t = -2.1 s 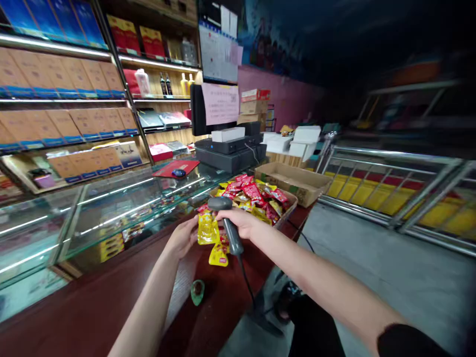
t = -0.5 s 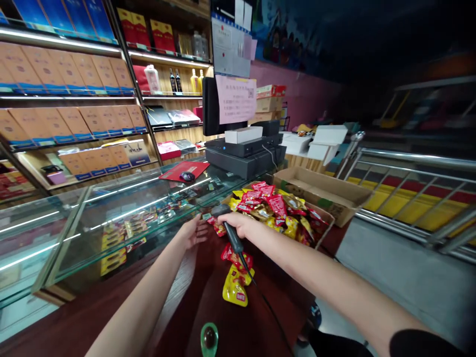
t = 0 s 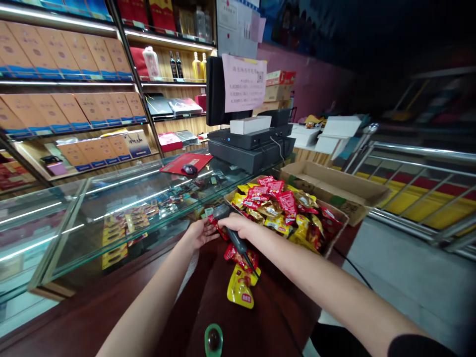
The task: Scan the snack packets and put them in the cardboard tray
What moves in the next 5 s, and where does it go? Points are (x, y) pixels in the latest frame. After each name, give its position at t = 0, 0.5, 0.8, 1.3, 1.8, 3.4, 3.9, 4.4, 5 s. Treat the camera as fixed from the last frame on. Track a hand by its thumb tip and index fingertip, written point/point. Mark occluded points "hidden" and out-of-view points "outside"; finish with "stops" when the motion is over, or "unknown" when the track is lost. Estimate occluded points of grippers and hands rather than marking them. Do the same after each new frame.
gray barcode scanner: (232, 231) (237, 259) (256, 299) outside outside hidden hidden (289, 235) (252, 267)
red snack packet: (220, 228) (212, 265) (213, 295) (215, 291) (217, 290) (278, 243) (322, 204) hidden hidden
left hand: (211, 219)/(213, 220) (215, 251)/(212, 245) (219, 277)/(212, 263) (220, 287)/(215, 266) (219, 287)/(216, 266) (252, 213)/(260, 223) (301, 181)/(302, 192) (229, 212)/(234, 220) (219, 252)/(222, 247)
right hand: (217, 228)/(220, 224) (227, 259)/(225, 257) (237, 300)/(236, 291) outside outside unknown

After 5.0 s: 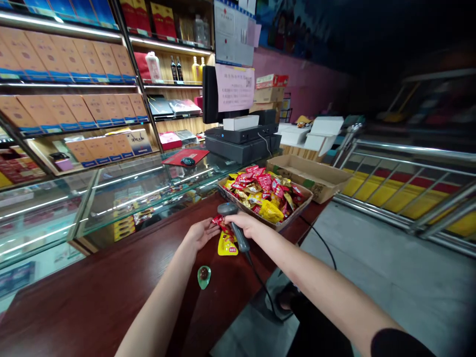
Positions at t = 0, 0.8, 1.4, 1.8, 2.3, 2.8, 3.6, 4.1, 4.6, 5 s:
gray barcode scanner: (235, 225) (230, 232) (224, 239) (218, 248) (219, 248) (222, 247) (226, 237) (261, 190) (304, 162) (286, 165)
red snack packet: (222, 224) (216, 216) (202, 210) (202, 209) (202, 208) (204, 207) (205, 207) (238, 193) (271, 176) hidden
left hand: (211, 220)/(214, 217) (218, 216)/(218, 211) (207, 216)/(202, 207) (206, 215)/(202, 205) (206, 214)/(203, 205) (207, 213)/(204, 205) (208, 215)/(205, 207) (242, 187)/(238, 188) (287, 158)/(278, 159) (256, 170)/(248, 171)

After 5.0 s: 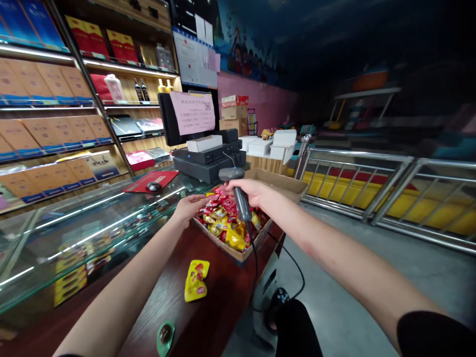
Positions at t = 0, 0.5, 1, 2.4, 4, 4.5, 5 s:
gray barcode scanner: (239, 191) (212, 275) (211, 288) (189, 330) (229, 207) (232, 189) outside
yellow snack packet: (196, 280) (196, 280) (195, 271) (185, 244) (207, 204) hidden hidden
left hand: (212, 199)/(208, 198) (171, 266)/(173, 261) (183, 279)/(188, 274) (182, 256)/(179, 251) (206, 203)/(205, 202) (212, 182)/(214, 186) outside
right hand: (226, 189)/(226, 187) (200, 274)/(199, 267) (200, 282)/(200, 278) (174, 337)/(176, 338) (216, 206)/(216, 201) (217, 185)/(219, 186) outside/(107, 326)

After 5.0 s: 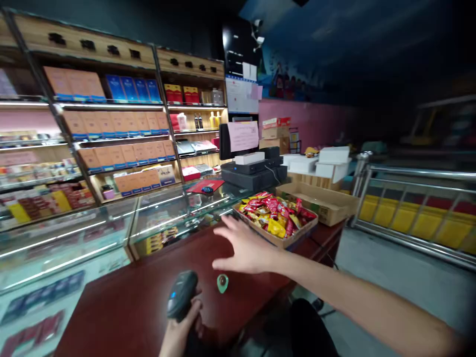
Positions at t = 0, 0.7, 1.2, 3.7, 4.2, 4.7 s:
gray barcode scanner: (184, 305) outside outside hidden hidden outside
blue-sided cardboard tray: (276, 220) (276, 220) (278, 221) (223, 268) (218, 267) (200, 257)
pile of red and yellow snack packets: (275, 213) (275, 213) (275, 215) (217, 261) (210, 261) (185, 240)
left hand: (200, 298)/(199, 287) (159, 347)/(159, 327) (153, 339)/(154, 318) unknown
right hand: (215, 267)/(215, 233) (250, 242)/(249, 236) (280, 247)/(283, 244) (266, 237)/(267, 231) (244, 271)/(253, 266) (217, 229)/(238, 230)

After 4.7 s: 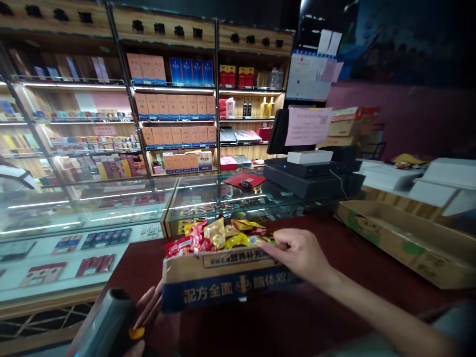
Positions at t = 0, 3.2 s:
gray barcode scanner: (106, 327) (160, 273)
blue-sided cardboard tray: (232, 266) (383, 270)
pile of red and yellow snack packets: (217, 239) (224, 267)
left hand: (138, 300)/(139, 282) (172, 269)/(172, 260)
right hand: (262, 244)/(291, 255) (451, 338)/(473, 305)

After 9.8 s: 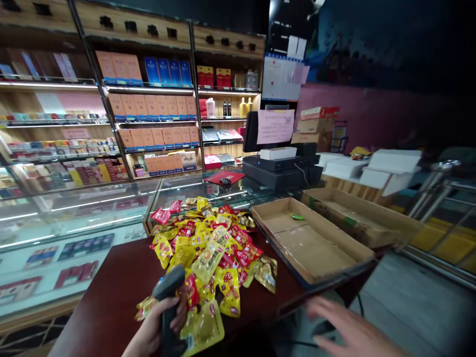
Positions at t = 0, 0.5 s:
gray barcode scanner: (169, 302) (159, 313)
left hand: (179, 297)/(177, 307) (167, 308)/(178, 293)

